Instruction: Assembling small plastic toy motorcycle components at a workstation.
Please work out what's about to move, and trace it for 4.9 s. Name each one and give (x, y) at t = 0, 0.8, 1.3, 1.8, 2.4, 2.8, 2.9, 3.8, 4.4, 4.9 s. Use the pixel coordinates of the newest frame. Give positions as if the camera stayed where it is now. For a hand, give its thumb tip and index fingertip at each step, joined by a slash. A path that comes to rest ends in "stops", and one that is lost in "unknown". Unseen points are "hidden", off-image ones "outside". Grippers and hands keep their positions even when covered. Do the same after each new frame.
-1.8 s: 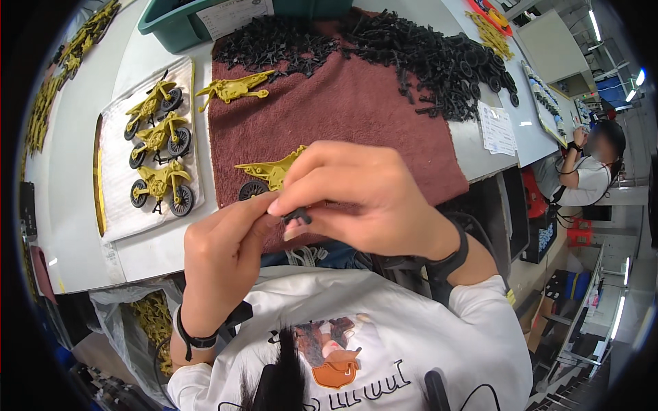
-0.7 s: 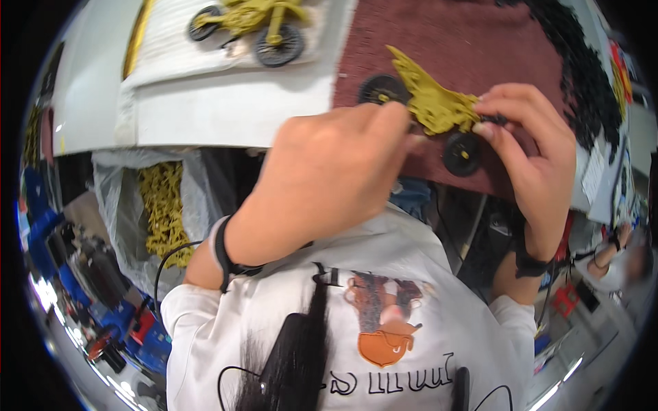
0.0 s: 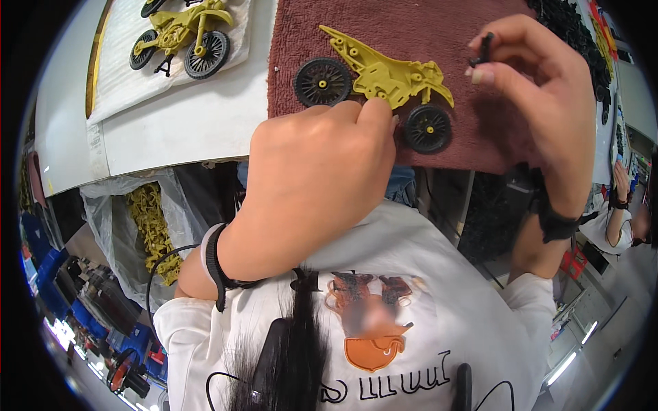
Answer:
yellow toy motorcycle body with black wheels: (386, 79) (387, 76) (396, 77) (406, 67) (406, 67) (406, 67) (406, 67) (401, 90) (394, 89) (400, 89)
black toy handlebar: (483, 49) (417, 46) (430, 38) (430, 38) hidden hidden hidden (420, 44) (418, 47) (449, 61)
yellow motorcycle body half shell: outside outside outside outside outside (412, 75) (408, 81) (412, 86) (400, 89) (404, 101)
left hand: (381, 127)/(359, 135) (376, 122)/(356, 133) (402, 151)/(365, 147) (323, 79)/(302, 70) (378, 45)/outside (360, 99)/(387, 38) (362, 97)/(388, 39) (366, 122)/(385, 66) (365, 123)/(369, 65) (359, 119)/(345, 69)
right hand: (479, 72)/(473, 44) (432, 63)/(445, 35) outside outside outside (433, 102)/(424, 47) (437, 100)/(429, 53) (444, 88)/(456, 58) (434, 92)/(445, 66) (438, 112)/(493, 48)

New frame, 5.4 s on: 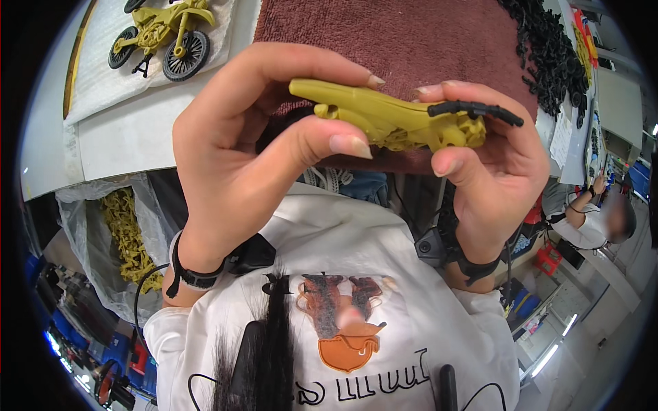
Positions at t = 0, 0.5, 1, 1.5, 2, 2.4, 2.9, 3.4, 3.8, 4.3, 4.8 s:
yellow toy motorcycle body with black wheels: (391, 111) (394, 127) (431, 68) hidden (100, 69) (92, 72) (89, 77) (89, 77) (89, 77) hidden hidden
black toy handlebar: (475, 109) (486, 142) (496, 77) (213, 2) (116, 33) (107, 32) (101, 38) (101, 38) hidden hidden hidden
small black toy kickstand: hidden hidden (381, 102) (167, 85) (98, 101) (96, 102) (91, 105) hidden hidden hidden hidden
yellow motorcycle body half shell: (391, 125) (392, 137) (428, 73) hidden (101, 69) (93, 72) (89, 77) (89, 77) (89, 77) hidden hidden
left hand: (370, 154)/(347, 69) (379, 176)/(348, 89) (375, 130)/(364, 52) unknown
right hand: (425, 165)/(450, 78) (414, 198)/(456, 101) (465, 111)/(441, 63) (464, 127)/(473, 68) (443, 112)/(443, 86) (419, 123)/(420, 112) (397, 155)/(395, 141) (306, 195)/(290, 180) (148, 269)/(139, 264) (156, 211)/(134, 191) (169, 228)/(151, 202)

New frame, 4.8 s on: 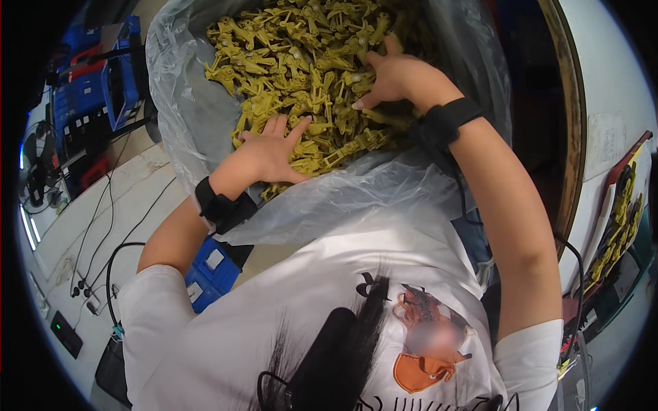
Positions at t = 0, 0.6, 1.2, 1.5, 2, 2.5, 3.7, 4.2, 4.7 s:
bunch of yellow plastic body shells: hidden (327, 124) (331, 131) (331, 130) (337, 129) (343, 129) (364, 120) (364, 127) (383, 114)
left hand: (302, 184)/(309, 120) (297, 142)/(294, 92) (316, 120)/(299, 97) (310, 103)/(303, 96) (310, 105)/(316, 103) (298, 104)/(322, 102) (370, 81)/(362, 70) (342, 103)/(350, 119) (362, 73)/(387, 95)
right hand: (361, 112)/(368, 62) (350, 131)/(364, 89) (350, 135)/(359, 100) (337, 131)/(357, 99) (351, 121)/(373, 113) (352, 106)/(360, 106) (361, 93)/(381, 90) (359, 123)/(378, 109) (384, 71)/(399, 67)

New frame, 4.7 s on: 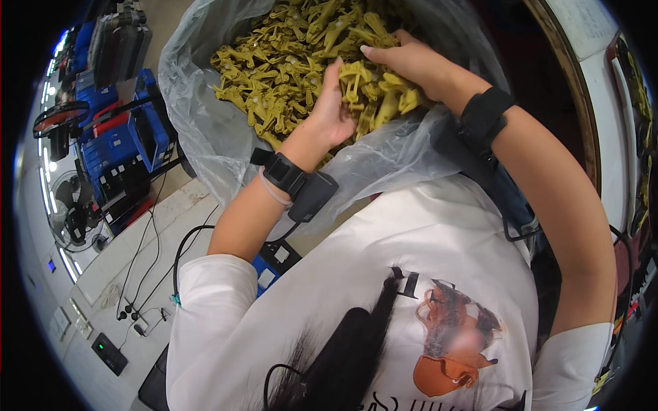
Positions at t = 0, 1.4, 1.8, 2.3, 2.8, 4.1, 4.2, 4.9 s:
bunch of yellow plastic body shells: (378, 90) (274, 39) (207, 18) hidden hidden hidden hidden hidden
left hand: (344, 58)/(378, 73) (218, 36)/(282, 14) (140, 39)/outside unknown
right hand: (361, 49)/(381, 46) (255, 27)/outside (167, 6)/outside unknown

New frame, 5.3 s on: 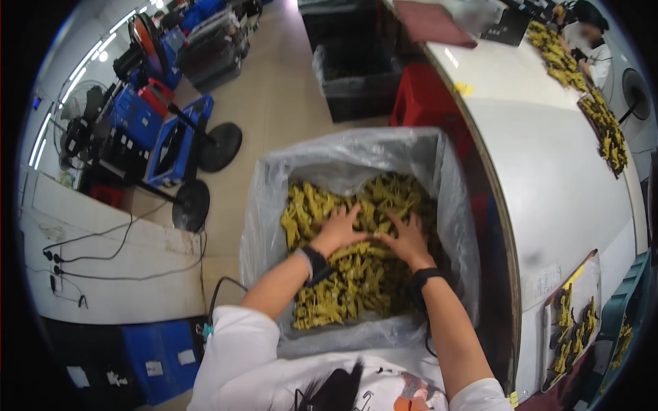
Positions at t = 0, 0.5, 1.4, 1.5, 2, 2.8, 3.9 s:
bunch of yellow plastic body shells: hidden hidden (369, 267) (363, 268) (373, 283) (373, 293) (378, 296)
left hand: (368, 237)/(358, 205) (361, 239)/(337, 210) (365, 243)/(344, 222) (362, 246)/(349, 233) (365, 272)/(351, 268) (356, 277)/(356, 281) (365, 273)/(364, 277)
right hand: (380, 240)/(392, 215) (396, 234)/(403, 217) (384, 243)/(398, 219) (375, 258)/(383, 231) (379, 270)/(386, 230) (386, 282)/(391, 250) (375, 276)/(387, 271)

